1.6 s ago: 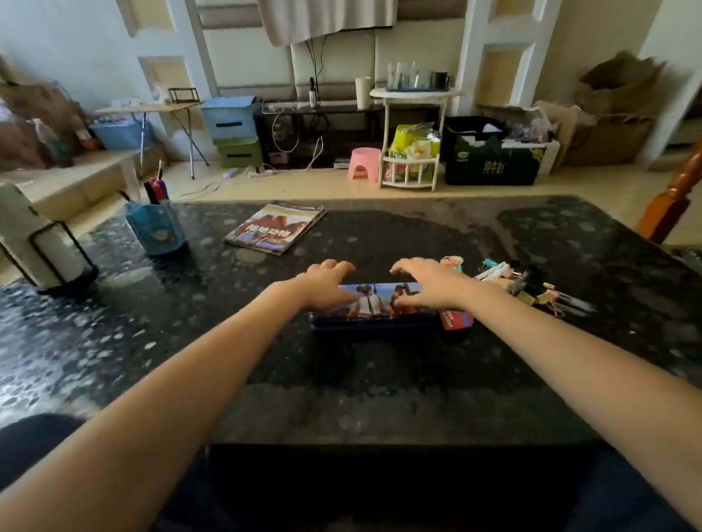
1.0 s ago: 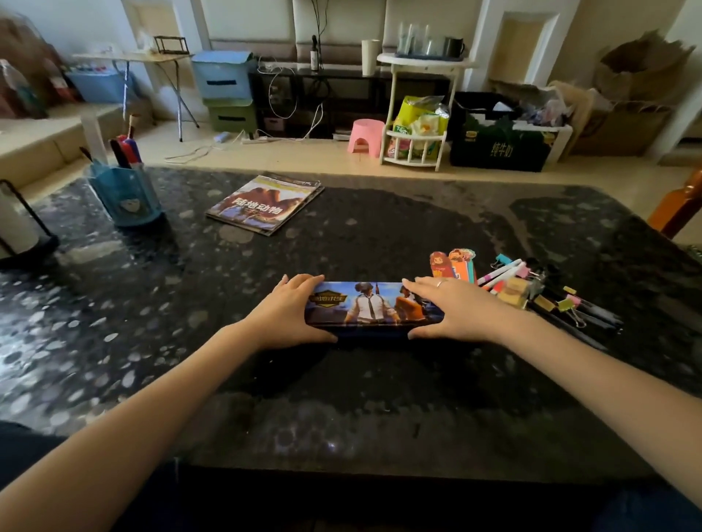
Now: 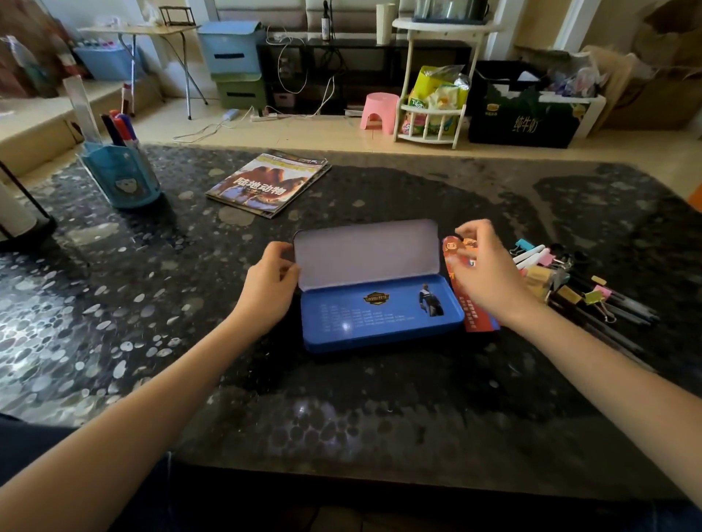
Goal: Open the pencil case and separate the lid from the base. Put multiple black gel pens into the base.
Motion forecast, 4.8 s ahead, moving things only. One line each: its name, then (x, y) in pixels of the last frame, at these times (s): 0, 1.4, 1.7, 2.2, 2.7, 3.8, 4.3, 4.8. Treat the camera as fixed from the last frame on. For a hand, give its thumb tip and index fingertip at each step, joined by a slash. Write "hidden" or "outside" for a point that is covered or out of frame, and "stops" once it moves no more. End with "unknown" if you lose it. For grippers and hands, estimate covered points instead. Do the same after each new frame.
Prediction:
blue hinged tin pencil case: (375, 291) (363, 275) (343, 255) (348, 250) stops
blue tin tray: (381, 309) (369, 310) (369, 343) (368, 329) (372, 323) (416, 341) (422, 356) (422, 356)
black gel pen: hidden (557, 331) (557, 331) (557, 331) (557, 331) (447, 311) (399, 332) (405, 327)
stack of colorful bookmarks: (472, 296) (472, 296) (472, 296) (472, 296) (472, 296) (472, 296) (470, 281) (473, 284)
left hand: (298, 261)/(297, 250) (320, 323)/(308, 266) (309, 294)/(290, 250) (312, 282)/(296, 241) (382, 346)/(378, 297) (342, 311)/(351, 304) (349, 313)/(361, 312) (365, 322)/(378, 312)
right hand: (449, 253)/(453, 230) (419, 320)/(423, 324) (412, 356)/(414, 357) (396, 353)/(394, 353) (524, 297)/(519, 296) (453, 316)/(441, 309) (403, 336)/(402, 335) (404, 325)/(415, 322)

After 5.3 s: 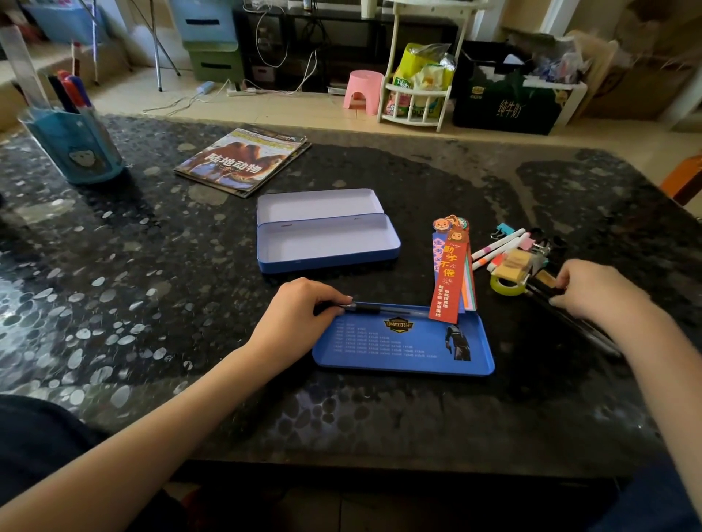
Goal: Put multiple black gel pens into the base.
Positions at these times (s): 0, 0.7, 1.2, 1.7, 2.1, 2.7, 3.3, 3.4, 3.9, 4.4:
black gel pen: (575, 322) (559, 288) (521, 263) (386, 323) (381, 315) (380, 314) (380, 314) (379, 313) (372, 312) hidden
black gel pen: hidden hidden hidden (578, 323) (578, 323) (566, 298) (556, 278) (545, 264) (391, 323) (366, 319)
yellow eraser pack in clear wrapper: (514, 265) (514, 265) (514, 265) (514, 265) (514, 265) (514, 265) (514, 265) (501, 267) (482, 265) (482, 265)
left hand: (340, 303)/(353, 293) (339, 303)/(352, 292) (342, 304)/(353, 295) (342, 302)/(354, 296) (354, 316)/(360, 300) (352, 314)/(357, 298) (353, 315)/(357, 299) (352, 315)/(356, 299) (347, 313)/(357, 299) (350, 321)/(356, 300)
right hand: (552, 301)/(558, 290) (547, 277)/(550, 277) (527, 260)/(539, 269) (385, 325)/(382, 323) (419, 287)/(424, 285) (522, 304)/(533, 285) (541, 277)/(542, 259) (542, 265)/(538, 252) (400, 325)/(383, 318) (371, 317)/(375, 311)

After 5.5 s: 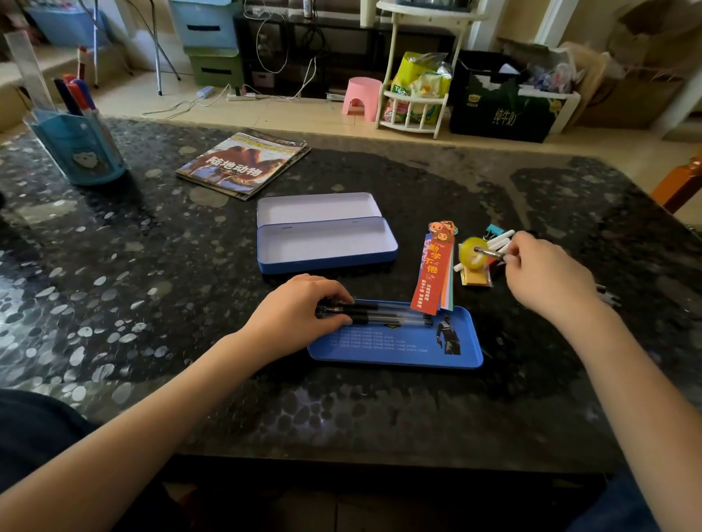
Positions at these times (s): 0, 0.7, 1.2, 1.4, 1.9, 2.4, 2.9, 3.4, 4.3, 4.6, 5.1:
blue tin tray: (395, 335) (390, 333) (388, 333) (393, 330) (393, 331) (400, 322) (401, 311) stops
black gel pen: (378, 306) hidden hidden hidden hidden (390, 285) stops
black gel pen: (375, 313) hidden hidden hidden hidden (385, 294) stops
black gel pen: (376, 320) hidden hidden hidden hidden (383, 302) stops
black gel pen: (516, 261) (381, 314) (379, 325) (371, 329) (374, 315) (386, 308) stops
black gel pen: hidden (577, 293) (577, 293) (577, 293) (577, 293) (577, 293) hidden hidden (536, 262) (436, 277) (383, 322)
yellow tape roll: (474, 253) (447, 252) stops
left hand: (351, 317)/(355, 298) (347, 306)/(354, 292) (331, 315)/(349, 290) (335, 312)/(353, 291) (343, 323)/(355, 294) (364, 352)/(363, 279) (370, 333)/(363, 267) (361, 339)/(362, 275) stops
right hand: (508, 251)/(508, 252) (378, 320)/(374, 310) (377, 330)/(370, 322) (360, 331)/(358, 322) (370, 324)/(372, 302) (435, 288)/(431, 281) (537, 272)/(533, 258) (558, 265)/(542, 256) (525, 249)/(524, 249) (419, 280)/(412, 265) (377, 325)/(351, 315)

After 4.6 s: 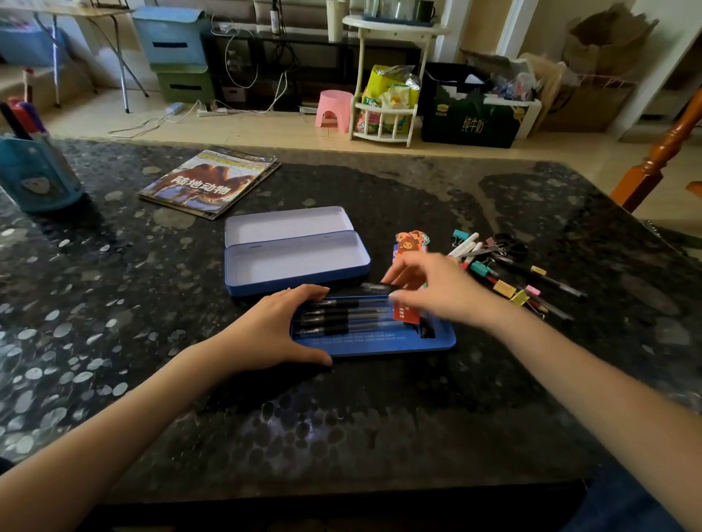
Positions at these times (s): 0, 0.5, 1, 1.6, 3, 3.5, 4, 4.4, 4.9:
black gel pen: (406, 292) (355, 341) (346, 329) (358, 330) stops
black gel pen with barcode: (543, 277) (543, 277) (543, 277) hidden (370, 340) (353, 342) (370, 344) stops
black gel pen: (537, 301) (537, 301) (537, 301) (537, 301) (537, 301) (537, 301) (534, 297) (532, 295) (508, 259)
left hand: (335, 362)/(335, 288) (333, 364)/(334, 287) (330, 337)/(335, 292) (346, 359)/(348, 292) (341, 366)/(342, 284) (341, 349)/(342, 282) (334, 345)/(340, 292) (338, 342)/(341, 284) (343, 340)/(341, 277)
right hand: (392, 294)/(384, 279) (351, 343)/(324, 335) (347, 332)/(333, 331) (476, 244)/(463, 236) (371, 335)/(350, 329) (348, 330)/(332, 328) (456, 249)/(428, 244) (501, 271)/(496, 269) (493, 255)/(492, 249)

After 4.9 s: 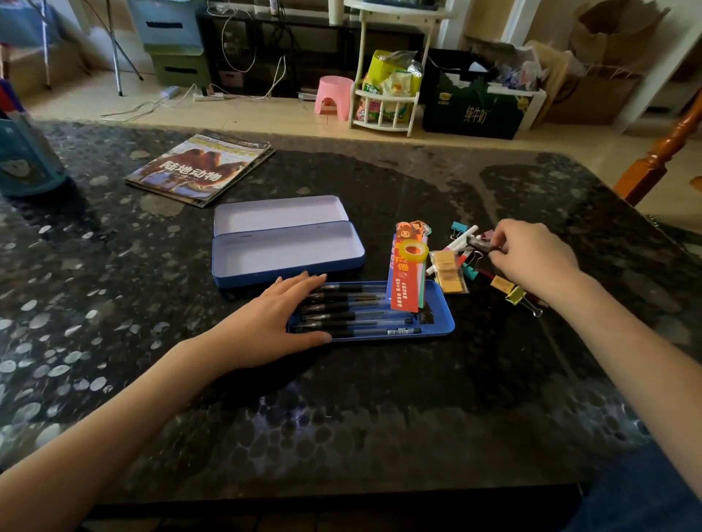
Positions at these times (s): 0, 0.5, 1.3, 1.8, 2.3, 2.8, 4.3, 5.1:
blue tin tray: (371, 312) (369, 330) (373, 337) (376, 337) (379, 337) (379, 337) (387, 324) (387, 324)
black gel pen: (509, 253) (364, 308) (355, 319) hidden hidden hidden (373, 312) (373, 312)
black-handled scissors: (499, 242) (499, 242) (499, 242) (499, 242) (499, 242) (499, 242) (512, 239) (529, 258)
left hand: (334, 335)/(334, 269) (336, 357)/(338, 292) (336, 366)/(340, 295) (330, 332)/(337, 279) (331, 331)/(340, 285) (344, 358)/(353, 295) (347, 348)/(358, 287) (353, 349)/(360, 285)
right hand: (492, 248)/(492, 242) (369, 310)/(350, 298) (354, 318)/(333, 308) (367, 325)/(331, 294) (373, 333)/(335, 296) (377, 324)/(343, 305) (511, 236)/(506, 234) (541, 269)/(533, 251)

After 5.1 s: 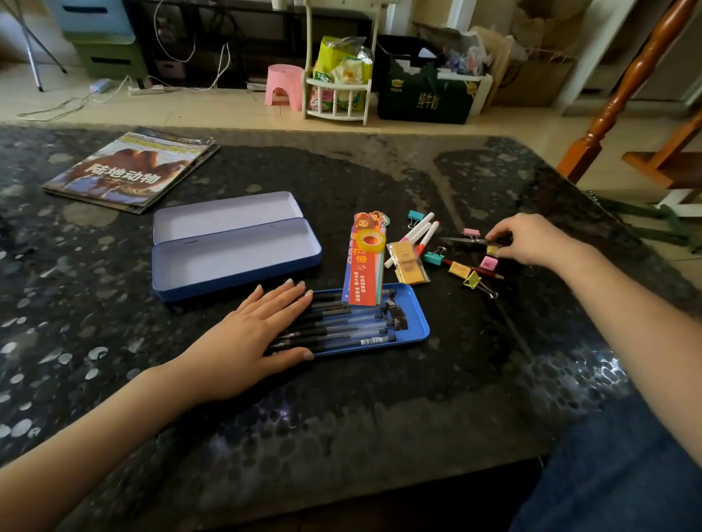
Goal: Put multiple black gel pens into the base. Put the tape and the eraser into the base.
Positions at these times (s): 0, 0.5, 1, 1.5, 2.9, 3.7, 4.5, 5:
blue tin tray: (349, 322) (349, 322) (349, 322) (349, 322) (322, 348) stops
yellow tape roll: (370, 240) (370, 240) (370, 240) (370, 241) (379, 324) stops
yellow eraser pack in clear wrapper: (407, 262) (407, 262) (415, 266) (418, 274) stops
left hand: (312, 353)/(318, 285) (313, 354)/(323, 285) (313, 356)/(322, 285) (313, 354)/(322, 285) (279, 389)/(283, 301) (277, 389)/(291, 307) (277, 390)/(291, 307) (281, 393)/(297, 306)
right hand: (495, 251)/(487, 234) (453, 239)/(428, 219) (404, 271)/(404, 244) (384, 247)/(370, 231) (385, 337)/(355, 289) (386, 315)/(368, 293) (502, 254)/(484, 248) (493, 248)/(481, 248)

